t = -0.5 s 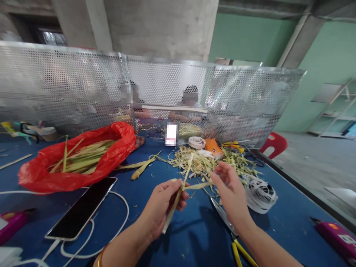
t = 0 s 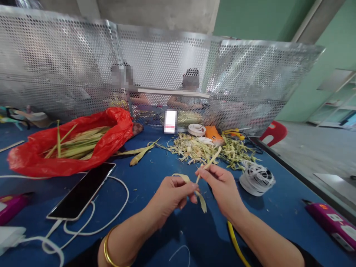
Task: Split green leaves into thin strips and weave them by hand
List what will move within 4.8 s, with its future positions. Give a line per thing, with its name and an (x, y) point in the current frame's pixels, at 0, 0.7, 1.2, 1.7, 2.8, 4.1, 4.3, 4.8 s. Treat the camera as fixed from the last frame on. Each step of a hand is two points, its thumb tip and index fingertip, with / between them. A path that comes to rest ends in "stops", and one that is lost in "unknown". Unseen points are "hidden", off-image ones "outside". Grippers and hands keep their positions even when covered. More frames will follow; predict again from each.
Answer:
woven pale green leaf strips: (196, 188) (193, 188) (199, 201) (191, 183) (185, 173) (189, 173) (188, 173) (186, 172)
left hand: (199, 183)/(199, 193) (200, 186)/(196, 203) (205, 197)/(202, 210) (194, 176)/(193, 189) (188, 174)/(190, 173) (191, 176)/(191, 174) (191, 176)/(190, 173) (188, 173)/(189, 169)
right hand: (199, 170)/(198, 178) (192, 177)/(192, 186) (194, 176)/(197, 181) (196, 176)/(193, 180) (188, 189)/(194, 199) (192, 187)/(192, 198) (192, 188)/(194, 200) (196, 178)/(194, 176)

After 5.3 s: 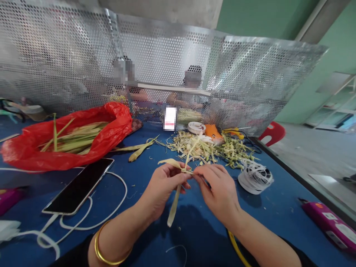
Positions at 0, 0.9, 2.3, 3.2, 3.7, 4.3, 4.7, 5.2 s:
woven pale green leaf strips: (185, 171) (184, 173) (184, 173) (181, 181) (180, 176) (185, 185) (182, 180) (180, 179)
left hand: (192, 174)/(189, 169) (188, 166)/(187, 171) (185, 168)/(186, 172) (184, 178)/(182, 177) (180, 174)/(181, 170) (190, 185)/(188, 185) (182, 176)/(185, 179) (182, 178)/(181, 175)
right hand: (198, 175)/(194, 177) (200, 174)/(195, 176) (190, 178)/(190, 179) (188, 189)/(187, 196) (187, 188)/(184, 189) (192, 174)/(191, 181) (191, 172)/(189, 176) (183, 189)/(187, 200)

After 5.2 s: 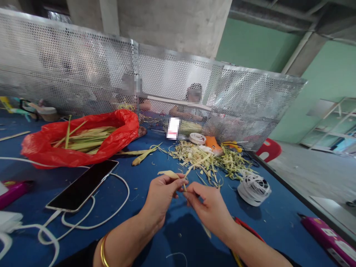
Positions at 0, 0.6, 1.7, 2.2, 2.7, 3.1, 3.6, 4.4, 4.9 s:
woven pale green leaf strips: (184, 181) (191, 189) (192, 193) (186, 180) (183, 182) (180, 175) (189, 184) (187, 182) (184, 182)
left hand: (186, 180)/(185, 177) (193, 185)/(191, 190) (197, 191)/(195, 195) (187, 177)/(188, 182) (185, 178)/(183, 177) (183, 173)/(182, 172) (192, 181)/(190, 182) (190, 178)/(191, 185) (186, 179)/(186, 179)
right hand: (187, 191)/(190, 203) (195, 175)/(195, 184) (196, 174)/(195, 182) (196, 175)/(192, 179) (187, 193)/(188, 203) (201, 176)/(198, 174) (196, 181)/(190, 186) (198, 174)/(194, 182) (190, 188)/(191, 195)

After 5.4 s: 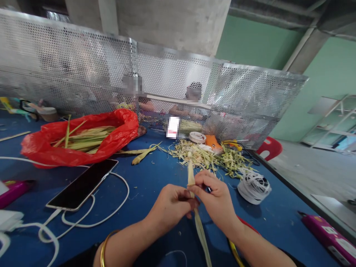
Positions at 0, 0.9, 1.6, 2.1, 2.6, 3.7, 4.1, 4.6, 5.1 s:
woven pale green leaf strips: (192, 194) (183, 181) (185, 178) (185, 176) (189, 182) (188, 178) (187, 182) (187, 184) (185, 185)
left hand: (197, 204)/(200, 212) (186, 177)/(185, 177) (189, 179)/(188, 174) (188, 178)/(185, 170) (192, 186)/(190, 171) (187, 176)/(190, 172) (190, 177)/(190, 179) (190, 180)/(189, 183) (191, 182)/(189, 184)
right hand: (190, 186)/(194, 195) (187, 187)/(191, 198) (183, 188)/(185, 199) (190, 180)/(190, 175) (190, 179)/(190, 182) (190, 183)/(192, 180) (189, 190)/(191, 183) (186, 194)/(187, 181) (193, 182)/(192, 187)

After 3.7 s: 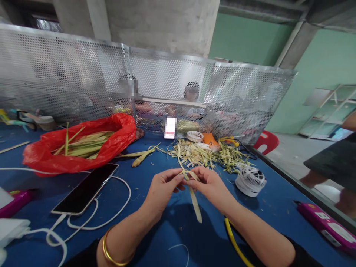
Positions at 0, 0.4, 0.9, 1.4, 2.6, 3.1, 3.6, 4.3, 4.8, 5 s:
woven pale green leaf strips: (186, 177) (185, 180) (185, 182) (184, 183) (171, 178) (180, 184) (184, 182) (182, 178) (176, 175) (184, 179)
left hand: (185, 174)/(187, 171) (187, 175)/(188, 177) (187, 178)/(187, 180) (189, 179)/(188, 182) (176, 170)/(179, 171) (186, 177)/(188, 177) (185, 175)/(186, 177) (183, 174)/(182, 171) (179, 171)/(178, 169) (188, 179)/(188, 176)
right hand: (188, 180)/(190, 178) (187, 188)/(190, 181) (185, 192)/(185, 179) (191, 179)/(191, 184) (184, 203)/(176, 198) (188, 192)/(184, 195) (189, 178)/(192, 183) (186, 178)/(187, 183) (183, 201)/(175, 187) (192, 182)/(187, 183)

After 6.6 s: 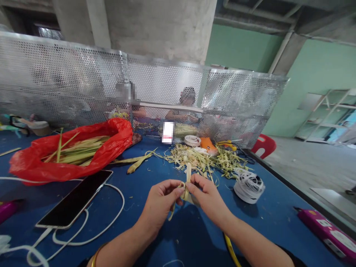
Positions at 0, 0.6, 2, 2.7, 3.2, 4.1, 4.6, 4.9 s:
woven pale green leaf strips: (185, 190) (183, 185) (182, 186) (183, 186) (184, 192) (196, 213) (193, 202) (192, 203)
left hand: (186, 186)/(186, 185) (186, 190)/(184, 181) (182, 185)/(179, 183) (184, 186)/(180, 184) (189, 191)/(185, 190) (195, 216)/(200, 223) (195, 201)/(195, 211) (202, 205)/(196, 213)
right hand: (187, 182)/(194, 191) (186, 185)/(187, 191) (193, 177)/(191, 184) (191, 185)/(193, 191) (187, 187)/(186, 187) (194, 174)/(198, 181) (195, 173)/(197, 179) (192, 179)/(193, 185)

